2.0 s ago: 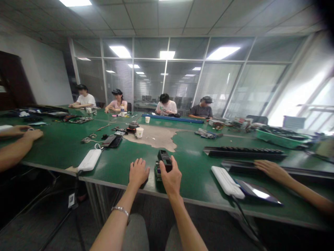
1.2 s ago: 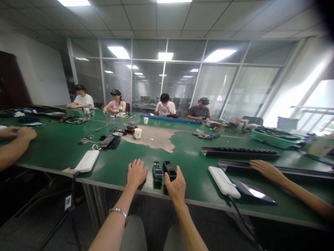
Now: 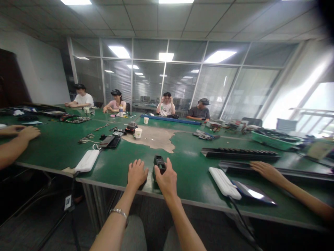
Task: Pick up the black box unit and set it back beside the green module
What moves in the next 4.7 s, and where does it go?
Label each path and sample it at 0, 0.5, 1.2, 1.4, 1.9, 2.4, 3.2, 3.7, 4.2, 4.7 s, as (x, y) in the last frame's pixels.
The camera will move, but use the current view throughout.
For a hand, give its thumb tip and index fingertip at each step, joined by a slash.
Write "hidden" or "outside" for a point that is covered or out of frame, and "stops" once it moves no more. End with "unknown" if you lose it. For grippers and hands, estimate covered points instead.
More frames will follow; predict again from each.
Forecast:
black box unit: (160, 166) (158, 170) (158, 170) (159, 166) (171, 169) (171, 172) (171, 168) (158, 166) (158, 171) (155, 169)
right hand: (158, 166)/(168, 158) (156, 173)/(165, 164) (156, 172)/(161, 168) (157, 167)/(163, 162) (170, 170)/(176, 165) (168, 172)/(178, 166) (170, 168)/(176, 164) (156, 167)/(161, 161) (154, 173)/(164, 165) (153, 170)/(159, 164)

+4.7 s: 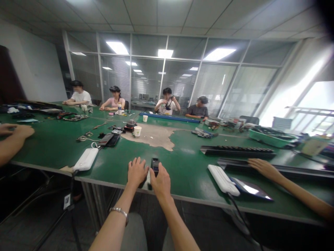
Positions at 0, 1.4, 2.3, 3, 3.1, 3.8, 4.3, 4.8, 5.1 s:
black box unit: (155, 167) (168, 170) (158, 162) (156, 167) (156, 167) (156, 167) (169, 160) (169, 169) (169, 169)
right hand: (153, 169)/(159, 162) (167, 172)/(172, 166) (156, 163)/(160, 157) (153, 170)/(161, 163) (153, 169)/(162, 162) (154, 169)/(161, 163) (168, 160)/(173, 155) (168, 169)/(174, 164) (167, 170)/(177, 163)

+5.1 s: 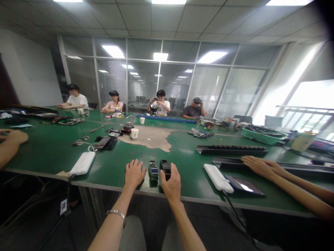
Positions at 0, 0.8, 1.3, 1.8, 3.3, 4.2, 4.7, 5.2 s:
black box unit: (165, 170) (168, 166) (155, 164) (153, 168) (168, 167) (168, 170) (163, 162) (154, 167)
right hand: (164, 171)/(173, 164) (167, 165)/(172, 162) (153, 165)/(159, 159) (151, 171)/(158, 163) (167, 169)/(173, 161) (166, 174)/(173, 167) (162, 164)/(167, 157) (153, 169)/(158, 162)

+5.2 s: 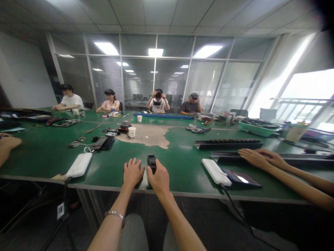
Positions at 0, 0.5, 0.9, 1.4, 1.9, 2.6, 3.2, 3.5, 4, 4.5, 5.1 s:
black box unit: (152, 165) (152, 166) (151, 166) (158, 157) (166, 166) (165, 168) (167, 167) (164, 163) (153, 164) (153, 167) (153, 167)
right hand: (150, 167)/(156, 159) (149, 171)/(158, 162) (150, 168)/(155, 163) (158, 158)/(164, 151) (165, 166)/(171, 160) (163, 170)/(172, 160) (166, 168)/(172, 162) (164, 163)/(170, 157) (151, 164)/(157, 156) (149, 171)/(159, 161) (150, 170)/(157, 162)

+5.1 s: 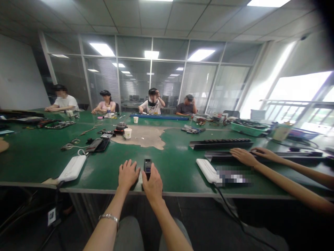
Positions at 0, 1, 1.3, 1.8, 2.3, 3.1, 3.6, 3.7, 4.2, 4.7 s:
black box unit: (148, 168) (161, 169) (162, 170) (162, 169) (160, 168) (149, 166) (149, 168) (148, 168) (148, 169) (161, 164)
right hand: (145, 172)/(153, 164) (159, 170)/(165, 163) (160, 170)/(167, 162) (164, 169)/(167, 163) (159, 170)/(165, 163) (147, 169)/(156, 158) (146, 169)/(157, 159) (146, 169)/(157, 160) (146, 172)/(156, 164) (158, 166)/(167, 158)

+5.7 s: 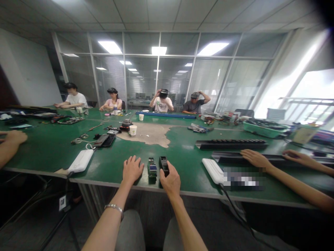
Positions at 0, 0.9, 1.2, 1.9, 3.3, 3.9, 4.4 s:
black box unit: (164, 167) (153, 161) (153, 162) (152, 166) (163, 167) stops
right hand: (163, 169)/(168, 161) (151, 164)/(158, 155) (151, 165)/(158, 155) (149, 170)/(157, 160) (161, 170)/(168, 162) stops

